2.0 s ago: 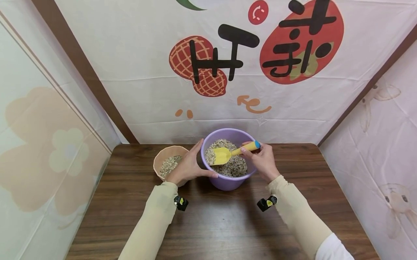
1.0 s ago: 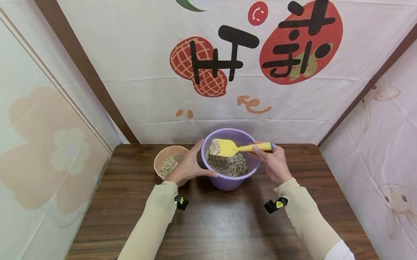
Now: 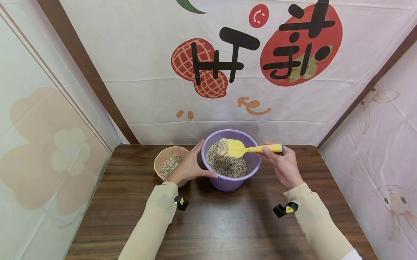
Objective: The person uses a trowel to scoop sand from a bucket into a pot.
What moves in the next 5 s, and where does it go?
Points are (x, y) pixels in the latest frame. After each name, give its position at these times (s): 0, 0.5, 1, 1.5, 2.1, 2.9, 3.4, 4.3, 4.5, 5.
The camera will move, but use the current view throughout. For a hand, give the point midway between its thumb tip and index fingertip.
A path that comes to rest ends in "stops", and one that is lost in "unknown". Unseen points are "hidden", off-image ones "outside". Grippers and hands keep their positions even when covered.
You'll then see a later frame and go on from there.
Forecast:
yellow plastic trowel with blue handle tip: (248, 149) (249, 150) (249, 150) (247, 149) (242, 148) (214, 146) (201, 144) stops
right hand: (255, 145) (255, 145) (255, 145) (253, 145) (248, 143) (220, 141) (206, 138) (196, 141) stops

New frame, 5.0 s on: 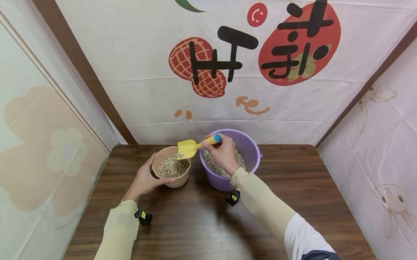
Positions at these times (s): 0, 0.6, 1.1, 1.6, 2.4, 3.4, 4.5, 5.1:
yellow plastic trowel with blue handle tip: (198, 146) (199, 146) (201, 145) (210, 141) (235, 145) (250, 149) (252, 151) (250, 155)
right hand: (195, 141) (196, 141) (199, 140) (213, 137) (239, 140) (254, 146) (255, 148) (252, 150)

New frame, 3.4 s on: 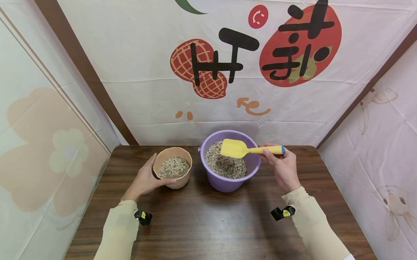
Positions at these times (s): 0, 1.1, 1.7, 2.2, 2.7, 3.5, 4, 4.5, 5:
yellow plastic trowel with blue handle tip: (251, 150) (253, 152) (251, 156) (245, 161) (239, 162) (232, 152) (236, 152) (242, 150) (247, 149)
left hand: (156, 165) (198, 156) unknown
right hand: (255, 147) (256, 149) (253, 151) (243, 155) (237, 155) (234, 147) (241, 147) (249, 145) (254, 144)

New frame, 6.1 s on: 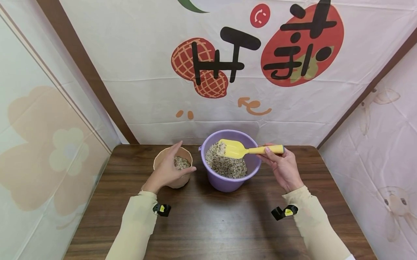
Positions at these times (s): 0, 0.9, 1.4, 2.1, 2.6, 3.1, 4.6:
yellow plastic trowel with blue handle tip: (250, 151) (243, 152) (221, 153) (196, 155) (189, 158) (190, 159) (212, 150)
left hand: (180, 154) (158, 164) (158, 165) unknown
right hand: (256, 146) (249, 147) (228, 148) (199, 148) (189, 151) (188, 153) (216, 144)

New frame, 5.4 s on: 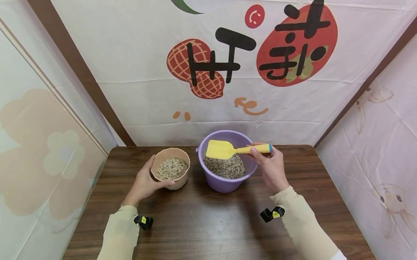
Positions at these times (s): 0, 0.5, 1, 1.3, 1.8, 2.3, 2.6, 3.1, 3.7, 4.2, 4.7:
yellow plastic trowel with blue handle tip: (237, 151) (246, 153) (250, 153) (251, 154) (252, 155) (252, 155) (252, 154) (252, 155) (247, 155) (242, 159) (241, 158)
right hand: (243, 146) (250, 148) (256, 148) (256, 149) (257, 150) (256, 150) (256, 150) (254, 149) (246, 149) (239, 154) (238, 155)

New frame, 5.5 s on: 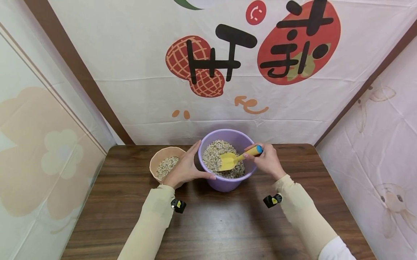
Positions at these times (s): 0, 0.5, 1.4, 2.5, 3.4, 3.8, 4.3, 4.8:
yellow plastic trowel with blue handle tip: (239, 158) (238, 159) (238, 157) (233, 155) (245, 150) (249, 147) (250, 147) (253, 145)
right hand: (236, 153) (236, 154) (235, 152) (235, 150) (250, 147) (255, 145) (257, 145) (259, 143)

